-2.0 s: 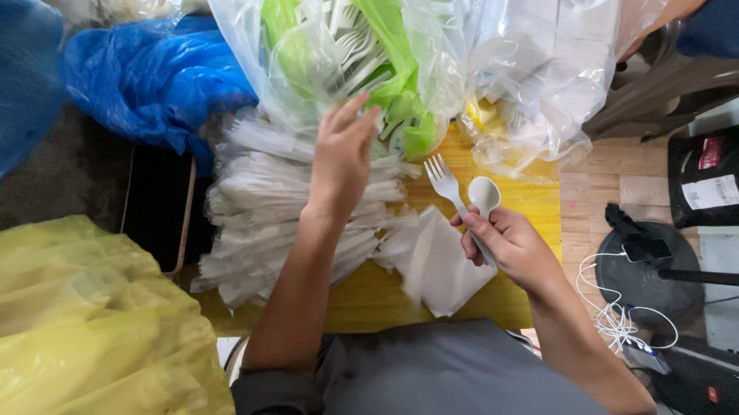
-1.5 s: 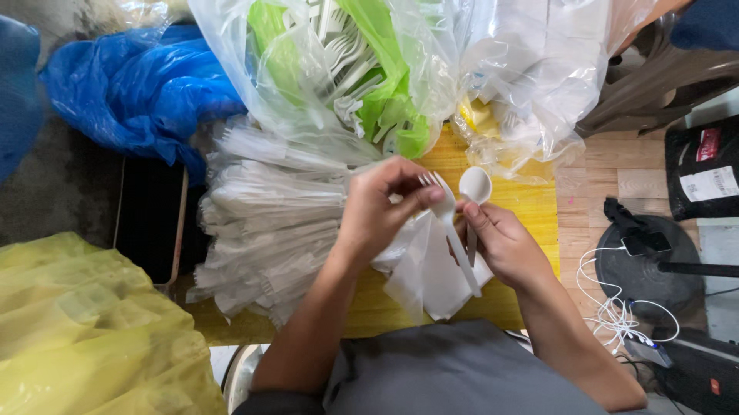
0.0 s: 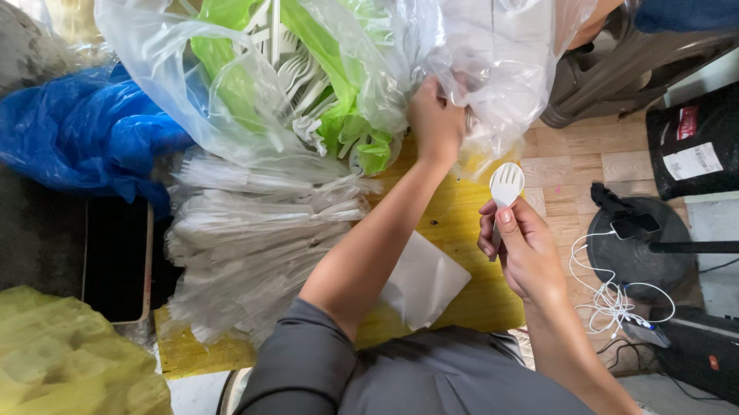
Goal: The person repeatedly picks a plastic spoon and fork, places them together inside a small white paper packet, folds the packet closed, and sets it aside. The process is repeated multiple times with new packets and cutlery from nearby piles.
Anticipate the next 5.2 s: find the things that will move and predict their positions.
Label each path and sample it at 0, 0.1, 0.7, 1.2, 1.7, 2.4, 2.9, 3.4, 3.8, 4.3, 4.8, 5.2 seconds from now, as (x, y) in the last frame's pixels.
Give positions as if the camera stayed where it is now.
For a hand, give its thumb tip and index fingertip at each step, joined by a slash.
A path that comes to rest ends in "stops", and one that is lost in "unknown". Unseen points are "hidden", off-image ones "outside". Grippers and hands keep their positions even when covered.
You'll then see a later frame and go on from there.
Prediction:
white plastic fork: (503, 202) (501, 201) (494, 188) (444, 178) (435, 182) (415, 216) hidden hidden hidden hidden hidden (418, 228)
white plastic spoon: (506, 194) (502, 193) (494, 183) (439, 171) (430, 177) (415, 216) hidden hidden hidden hidden hidden hidden
white paper napkin: hidden hidden (420, 214) (398, 182) (392, 198) (375, 204) (372, 200) (374, 193) (369, 196) (373, 219) (371, 221) (391, 228)
left hand: (463, 86)/(461, 79) (457, 96)/(459, 91) (395, 227)/(406, 222) (391, 219)/(403, 200) (392, 232)/(361, 183) (387, 222)/(390, 202) (380, 221)/(385, 203) (380, 221)/(380, 204) (371, 217)/(367, 193) (377, 229)/(380, 210) (375, 222)/(379, 209) (385, 236)/(386, 217)
right hand: (504, 209)/(487, 213) (503, 208)/(485, 212) (469, 210)/(466, 190) (433, 199)/(438, 195) (424, 212)/(421, 200) (413, 237)/(410, 197) (398, 231)/(402, 217) (395, 235)/(396, 210) (397, 231)/(391, 220) (402, 236)/(401, 221) (408, 240)/(399, 230) (413, 242)/(396, 203)

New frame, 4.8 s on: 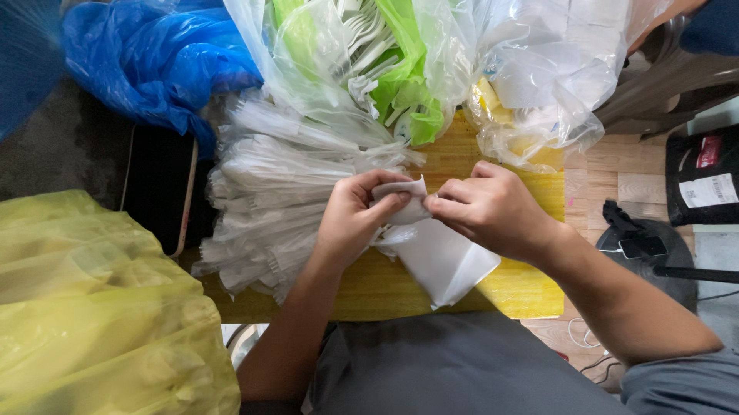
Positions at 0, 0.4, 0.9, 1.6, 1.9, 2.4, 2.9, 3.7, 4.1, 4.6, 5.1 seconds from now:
white plastic fork: hidden (452, 207) (520, 180) (459, 237) (439, 231) (490, 202) (525, 150) hidden hidden hidden hidden
white paper napkin: (403, 196) (424, 204) (498, 160) (429, 239) (405, 243) (459, 208) (480, 136) (449, 178) (461, 168) (431, 169) (432, 161)
small clear plastic bag: hidden hidden (448, 248) (375, 160) (413, 178) (391, 164) (394, 160) (353, 175) (352, 168) (351, 106) (383, 105)
left hand: (407, 197)/(412, 185) (420, 210)/(425, 191) (448, 271)/(444, 257) (354, 148)/(366, 141) (375, 159)/(396, 144) (407, 169)/(393, 152) (420, 177)/(396, 140) (442, 190)/(439, 167) (475, 187)/(459, 158) (417, 166)/(414, 150) (445, 189)/(419, 130)
right hand: (438, 219)/(431, 208) (443, 222)/(431, 181) (521, 187)/(523, 176) (456, 252)/(452, 237) (439, 247)/(434, 227) (488, 216)/(478, 195) (524, 166)/(538, 140) (469, 194)/(471, 162) (458, 190)/(449, 166) (450, 189)/(449, 190) (457, 184)/(461, 168)

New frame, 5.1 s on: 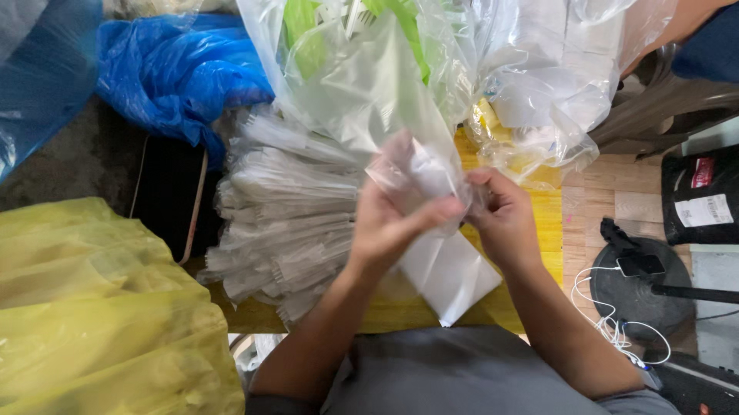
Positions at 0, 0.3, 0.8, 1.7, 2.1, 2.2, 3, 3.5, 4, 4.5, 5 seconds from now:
white paper napkin: (433, 176) (437, 170) (424, 176) (392, 159) (410, 170) (431, 182) hidden hidden hidden hidden hidden
small clear plastic bag: (387, 121) (422, 143) (431, 173) (418, 184) (430, 197) (441, 200) (417, 224) (392, 213) (387, 196) (475, 253) (473, 200)
left hand: (446, 203)/(421, 146) (454, 207)/(451, 179) (427, 187)/(421, 160) (394, 158)/(398, 149) (412, 171)/(418, 159) (433, 181)/(436, 171) (383, 146)/(404, 168) (296, 130)/(317, 178) (483, 231)/(470, 207) (474, 250)/(462, 251) (459, 246)/(463, 238)
right hand: (457, 199)/(461, 183) (459, 200)/(469, 171) (447, 211)/(452, 193) (445, 222)/(451, 208) (497, 225)/(489, 187) (461, 233)/(446, 221) (415, 240)/(424, 260) (445, 239)/(451, 262) (457, 236)/(458, 230) (498, 235)/(499, 230) (478, 191)/(496, 198)

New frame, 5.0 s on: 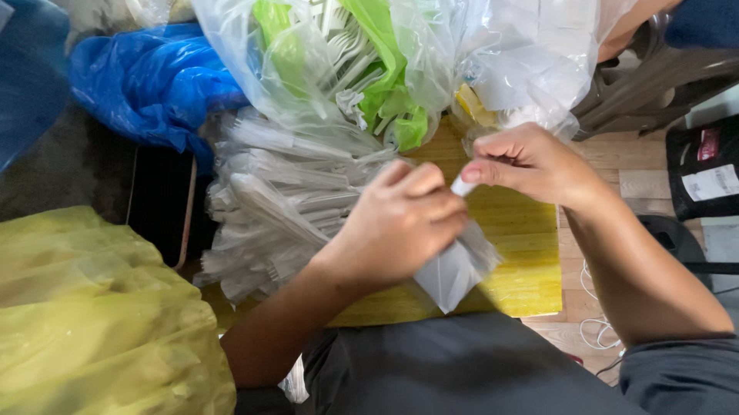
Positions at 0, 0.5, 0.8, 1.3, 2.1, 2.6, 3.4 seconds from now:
small clear plastic bag: (463, 187) (444, 174) (457, 159) (491, 144) (426, 247) (412, 279) (320, 228)
left hand: (450, 233)/(453, 225) (455, 198)/(445, 204) (434, 177)/(438, 198) (449, 228)/(434, 216) (420, 200)/(418, 193) (422, 224)/(425, 214) (414, 227)/(407, 217)
right hand: (468, 177)/(487, 183) (461, 188)/(468, 197) (450, 210)/(461, 210) (462, 229)/(463, 212) (446, 230)/(452, 215) (436, 232)/(438, 220) (462, 223)/(464, 210)

